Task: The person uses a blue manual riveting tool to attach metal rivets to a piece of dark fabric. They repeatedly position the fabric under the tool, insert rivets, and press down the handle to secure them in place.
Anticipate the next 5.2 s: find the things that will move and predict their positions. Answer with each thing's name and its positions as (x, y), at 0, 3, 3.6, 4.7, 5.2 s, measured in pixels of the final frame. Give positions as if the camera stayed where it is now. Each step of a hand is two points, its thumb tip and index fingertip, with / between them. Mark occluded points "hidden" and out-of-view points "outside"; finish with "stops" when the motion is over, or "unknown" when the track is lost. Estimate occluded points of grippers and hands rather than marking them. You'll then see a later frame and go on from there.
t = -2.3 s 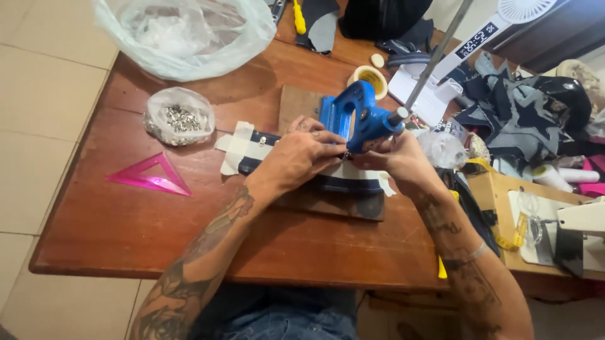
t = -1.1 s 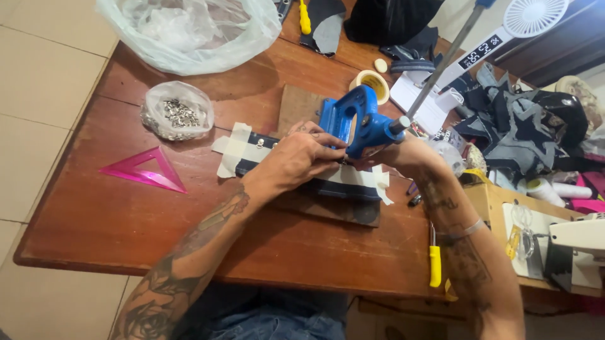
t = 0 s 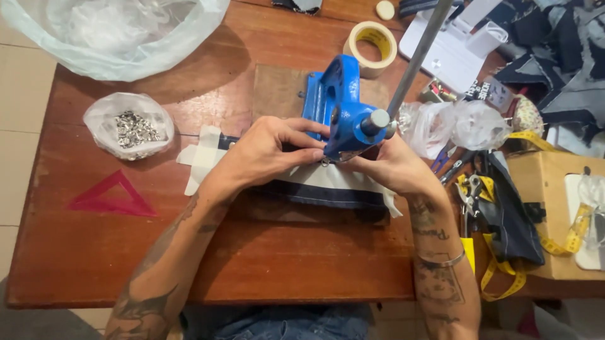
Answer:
metal lever handle of blue rivet press: (419, 55) (429, 196) (420, 42) (418, 45) (415, 95)
right hand: (334, 160)/(332, 138) (563, 320)/(473, 185) outside (346, 163)/(344, 159) unknown

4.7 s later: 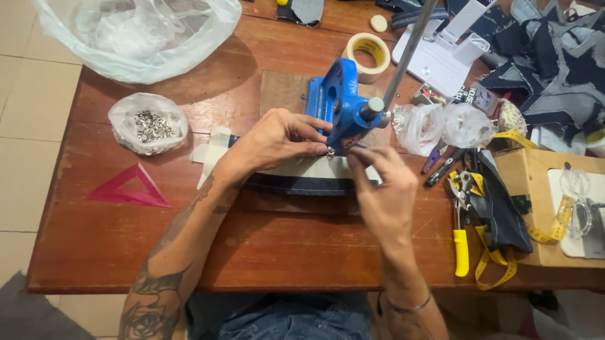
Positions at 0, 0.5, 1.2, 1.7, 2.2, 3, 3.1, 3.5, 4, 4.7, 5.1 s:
dark denim strip with masking tape: (297, 172) (298, 169) (293, 169) (290, 169) (288, 172) (294, 166) (294, 166) (299, 165) (310, 172) (318, 166) (310, 187)
metal lever handle of blue rivet press: (412, 45) (410, 82) (405, 178) (388, 192) (373, 204) (432, 145) (444, 63) (412, 50) stops
left hand: (324, 153)/(331, 144) (324, 150)/(327, 144) (323, 147)/(329, 143) (325, 148)/(330, 143) (324, 148)/(330, 143) (323, 148)/(328, 139) (325, 149)/(329, 139) (314, 122)/(318, 111) (326, 142)/(318, 144) (324, 139)/(327, 141) (325, 163)/(324, 153)

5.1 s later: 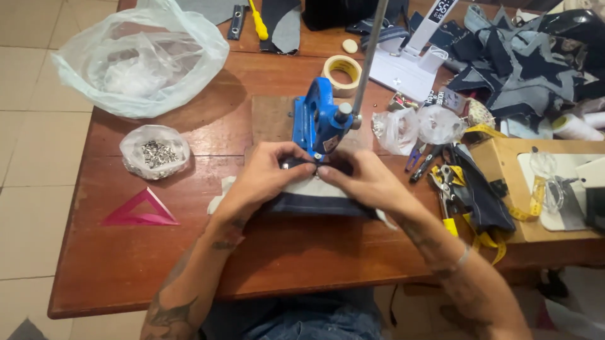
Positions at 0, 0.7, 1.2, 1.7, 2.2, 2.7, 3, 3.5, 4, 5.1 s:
dark denim strip with masking tape: (302, 192) (296, 206) (290, 210) (281, 207) (276, 207) (281, 206) (279, 206) (283, 203) (295, 212) (296, 211)
small metal rivet: hidden hidden hidden hidden hidden hidden hidden (347, 165) (324, 176) hidden
left hand: (314, 170)/(312, 161) (309, 198)/(304, 181) (303, 204)/(302, 189) (302, 206)/(300, 188) (299, 201)/(300, 185) (302, 196)/(299, 185) (296, 170)/(302, 174) (300, 194)/(295, 182) (309, 194)/(307, 184) (314, 193)/(309, 188)
right hand: (316, 174)/(315, 166) (341, 188)/(339, 178) (431, 130)/(427, 125) (435, 130)/(434, 126) (446, 141)/(451, 136) (441, 134)/(444, 136) (460, 118)/(460, 116) (346, 170)/(346, 159) (319, 180)/(320, 158) (318, 188)/(330, 170)

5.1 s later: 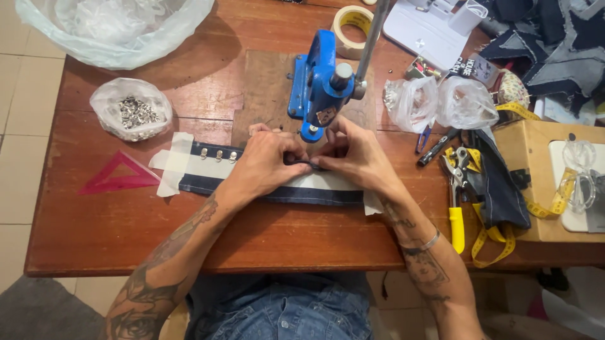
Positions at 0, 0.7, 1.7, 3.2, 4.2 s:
dark denim strip with masking tape: (288, 187) (286, 177) (295, 157) (297, 144) (325, 143)
left hand: (309, 169)/(305, 163) (309, 162)/(308, 152) (309, 126)/(306, 128) (314, 136)/(316, 121) (317, 138)/(319, 117)
right hand: (315, 164)/(329, 144) (316, 158)/(341, 141) (302, 127)/(329, 107) (326, 129)/(330, 103) (148, 132)/(141, 129)

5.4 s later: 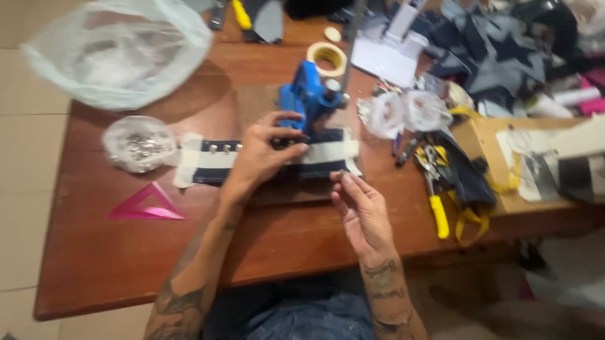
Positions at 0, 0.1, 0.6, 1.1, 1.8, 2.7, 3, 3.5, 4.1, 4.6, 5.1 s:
small metal lace hook: (340, 174) (343, 180) (346, 185) hidden hidden (329, 183) (324, 188) (338, 200) (339, 199) (334, 207) (333, 211)
right hand: (343, 180)/(339, 174) (346, 185)/(342, 179) (353, 189)/(350, 184) (345, 208)/(352, 210) (336, 191)/(334, 181) (330, 188)/(332, 185) (333, 192)/(335, 184) (341, 206)/(341, 200) (341, 207)/(341, 193) (336, 215)/(338, 199) (333, 214)/(332, 201)

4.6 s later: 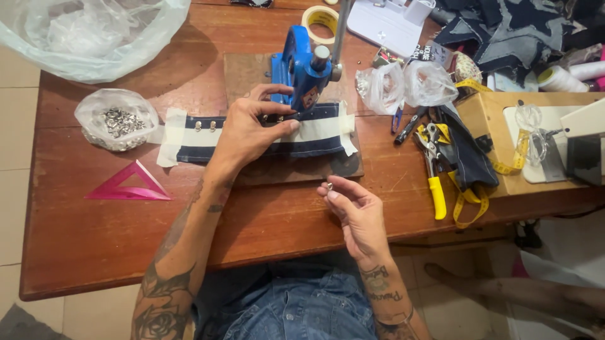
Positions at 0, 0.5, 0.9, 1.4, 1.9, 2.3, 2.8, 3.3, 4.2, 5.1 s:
dark denim strip with masking tape: (274, 144) (273, 143) (272, 145) (216, 138) (216, 136) (217, 136) (217, 137) (284, 140) stops
small metal lace hook: (328, 187) (325, 191) (316, 158) (305, 117) (299, 111) (302, 111) (300, 115) stops
right hand: (329, 195)/(332, 178) (326, 195)/(325, 181) (323, 168)/(327, 157) (308, 118)/(309, 119) (302, 110)/(304, 117) (304, 109)/(306, 116) (302, 120)/(303, 129) (398, 88)/(398, 82) (392, 83)/(393, 75) (369, 90)/(371, 72)

